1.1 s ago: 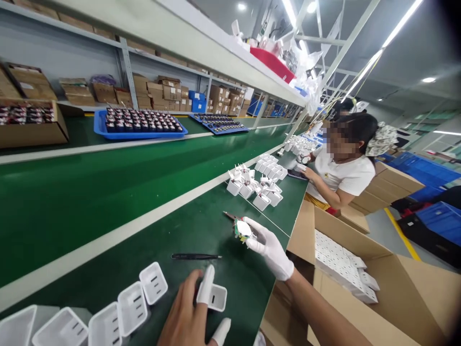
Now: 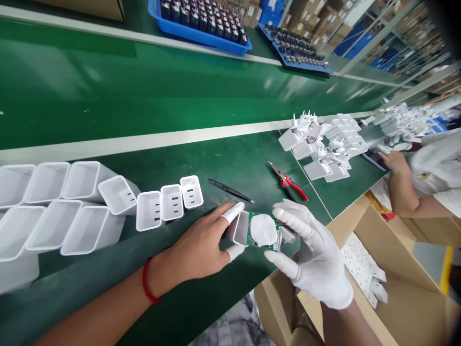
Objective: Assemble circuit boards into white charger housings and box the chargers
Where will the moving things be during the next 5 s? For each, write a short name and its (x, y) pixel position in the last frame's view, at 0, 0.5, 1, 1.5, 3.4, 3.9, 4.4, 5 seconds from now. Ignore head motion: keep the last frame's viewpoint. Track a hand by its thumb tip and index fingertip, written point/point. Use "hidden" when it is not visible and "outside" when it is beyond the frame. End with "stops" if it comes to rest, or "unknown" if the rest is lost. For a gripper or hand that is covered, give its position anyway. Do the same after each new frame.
white charger housing: (239, 228) (233, 230) (232, 232) (233, 233) (232, 226) (233, 231) (234, 237) (239, 239)
green circuit board with plug cap: (263, 230) (245, 227) (240, 226) (239, 225) (246, 221) (286, 232) (245, 231) (248, 233)
left hand: (234, 243)/(243, 207) (236, 244)/(238, 216) (235, 243)/(239, 212) (236, 240)/(241, 217) (222, 229)/(233, 220) unknown
right hand: (268, 249)/(277, 213) (256, 238)/(249, 222) (253, 237)/(245, 225) (241, 240)/(231, 213) (228, 241)/(230, 219) (257, 236)/(263, 215) (243, 255)/(241, 228) (247, 241)/(244, 222)

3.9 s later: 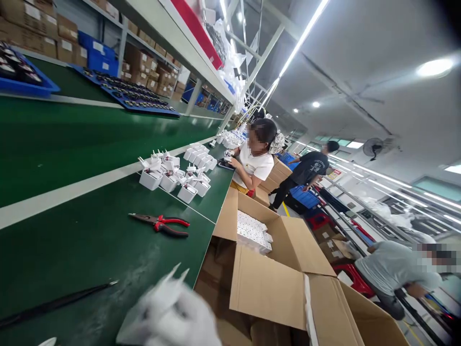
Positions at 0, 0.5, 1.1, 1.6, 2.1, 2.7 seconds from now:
white charger housing: outside outside outside outside (169, 288) (147, 301)
green circuit board with plug cap: (162, 298) outside outside (147, 302) (162, 252) (136, 261)
right hand: outside/(127, 305) outside outside (145, 332)/(144, 292) (162, 263)/(139, 280) (139, 268)/(114, 288)

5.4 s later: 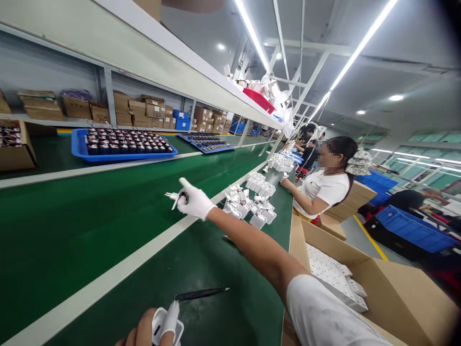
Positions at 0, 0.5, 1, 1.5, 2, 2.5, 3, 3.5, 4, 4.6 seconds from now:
green circuit board with plug cap: (180, 198) (259, 303) outside outside outside outside outside outside outside outside
right hand: (179, 203)/(179, 179) (264, 270)/(249, 268) (272, 344)/(256, 272) outside/(243, 287) outside/(237, 294) outside/(229, 303) outside/(227, 303) outside/(222, 329) outside/(217, 330) outside/(233, 342)

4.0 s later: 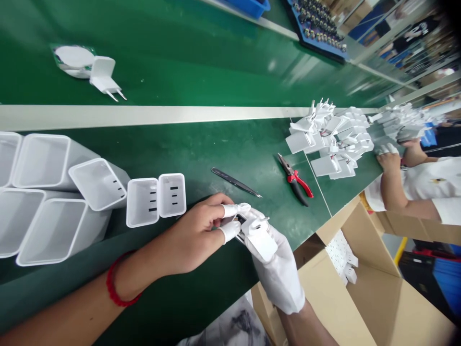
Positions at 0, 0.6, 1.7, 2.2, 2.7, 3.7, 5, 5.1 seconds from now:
white charger housing: (243, 227) (246, 232) (337, 253) (271, 223) (301, 220) (323, 191) hidden hidden
green circuit board with plug cap: (256, 234) (258, 238) (417, 279) (287, 213) (296, 193) (354, 182) hidden hidden
left hand: (235, 225)/(241, 235) (235, 228)/(249, 226) (235, 220)/(239, 224) (235, 220)/(225, 240) (228, 221)/(232, 229) (229, 222)/(234, 214) (222, 241)/(235, 226) (223, 242)/(235, 225)
right hand: (247, 233)/(241, 209) (241, 243)/(254, 227) (306, 261)/(329, 248) (284, 243)/(295, 233) (312, 219)/(302, 200) (332, 202)/(341, 188) (141, 114)/(133, 57) (98, 94)/(90, 31)

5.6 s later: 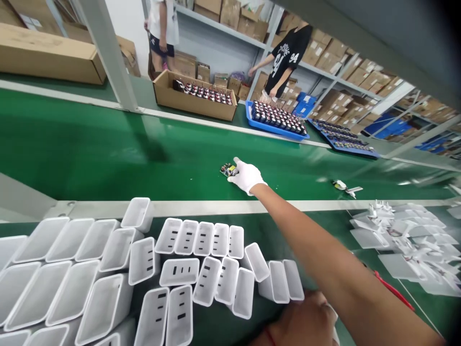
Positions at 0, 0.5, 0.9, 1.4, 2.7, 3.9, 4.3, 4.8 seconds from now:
white charger housing: (293, 280) (293, 280) (293, 280) (293, 280) (293, 280) (336, 309) (334, 309) (331, 311)
green circuit board with plug cap: (230, 170) (322, 198) (429, 310) (416, 330) (404, 339) (392, 325) (388, 321) (384, 314)
left hand: (332, 345)/(332, 323) (334, 334)/(343, 326) (389, 331)/(355, 253) outside/(373, 298) outside/(385, 311) (335, 327)/(339, 297) (328, 321)/(337, 300) (324, 318)/(330, 292)
right hand: (228, 181)/(231, 162) (328, 190)/(304, 193) (424, 292)/(381, 276) outside/(391, 281) outside/(367, 305) outside/(378, 295) outside/(382, 303) outside/(375, 302)

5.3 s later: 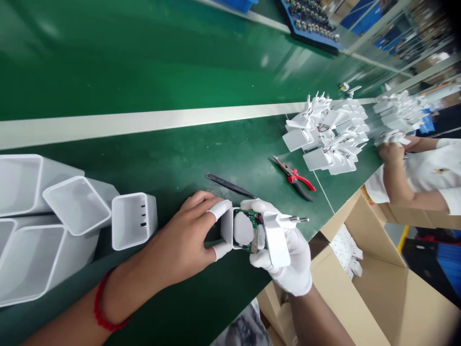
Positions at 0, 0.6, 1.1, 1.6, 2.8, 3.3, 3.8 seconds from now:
white charger housing: (230, 228) (230, 227) (229, 228) (230, 228) (237, 218) (267, 251) (257, 240)
green circuit board with plug cap: (246, 230) (244, 229) (245, 228) (245, 228) (249, 205) (267, 234) (255, 224)
right hand: (248, 257)/(252, 213) (245, 257)/(249, 243) unknown

